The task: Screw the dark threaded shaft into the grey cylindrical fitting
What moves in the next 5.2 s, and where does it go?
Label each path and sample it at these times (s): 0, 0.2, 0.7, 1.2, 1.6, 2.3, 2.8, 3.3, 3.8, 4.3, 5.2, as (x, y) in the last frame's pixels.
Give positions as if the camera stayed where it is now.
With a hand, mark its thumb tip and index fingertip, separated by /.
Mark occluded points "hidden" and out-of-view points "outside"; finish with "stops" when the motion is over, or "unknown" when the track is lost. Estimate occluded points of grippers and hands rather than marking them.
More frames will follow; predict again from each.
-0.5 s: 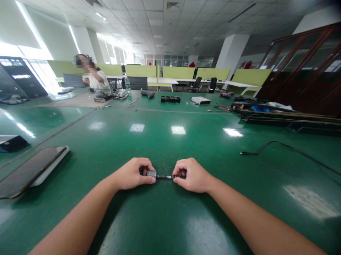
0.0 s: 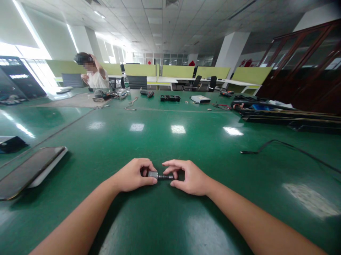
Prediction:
dark threaded coil piece: (165, 177) (165, 177) (166, 178) (167, 179) (167, 178) (167, 179) (177, 178) (177, 177) (163, 179) (167, 179) (167, 180)
left hand: (156, 182)/(155, 177) (156, 183)/(155, 177) (156, 187)/(157, 176) (158, 184)/(158, 177) (158, 184)/(157, 178) (157, 185)/(156, 179) (154, 184)/(152, 178) (154, 183)/(152, 178) (153, 185)/(153, 178) (158, 193)/(157, 178) (160, 187)/(158, 179)
right hand: (172, 185)/(161, 166) (172, 185)/(163, 172) (166, 184)/(161, 178) (166, 184)/(162, 179) (165, 185)/(162, 179) (167, 185)/(166, 182) (174, 182)/(172, 181) (174, 180)/(173, 180) (171, 187)/(162, 173) (166, 185)/(163, 180) (166, 185)/(162, 181)

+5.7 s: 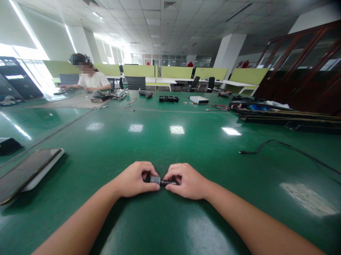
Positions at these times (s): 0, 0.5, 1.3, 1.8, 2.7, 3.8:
dark threaded coil piece: (166, 183) (166, 183) (176, 177) (173, 180) (164, 180) (165, 181)
left hand: (159, 188)/(157, 182) (157, 188)/(155, 181) (151, 188)/(149, 180) (152, 188)/(149, 180) (156, 188)/(153, 181) (156, 188)/(153, 181)
right hand: (168, 187)/(165, 185) (168, 188)/(167, 185) (175, 181)/(174, 180) (172, 184)/(172, 183) (170, 189)/(161, 181) (167, 191)/(159, 173)

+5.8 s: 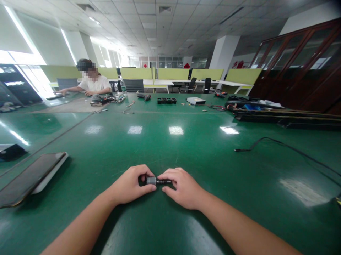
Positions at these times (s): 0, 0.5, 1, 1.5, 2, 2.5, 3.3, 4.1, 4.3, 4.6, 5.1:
dark threaded coil piece: (163, 181) (163, 183) (165, 183) (179, 176) (175, 180) (162, 184) (164, 184) stops
right hand: (163, 190)/(157, 182) (166, 188)/(161, 183) (168, 187)/(165, 184) (179, 181)/(177, 179) (173, 184)/(172, 183) (168, 190)/(160, 180) (166, 190)/(162, 186) (165, 188)/(161, 184) (164, 188)/(161, 185) stops

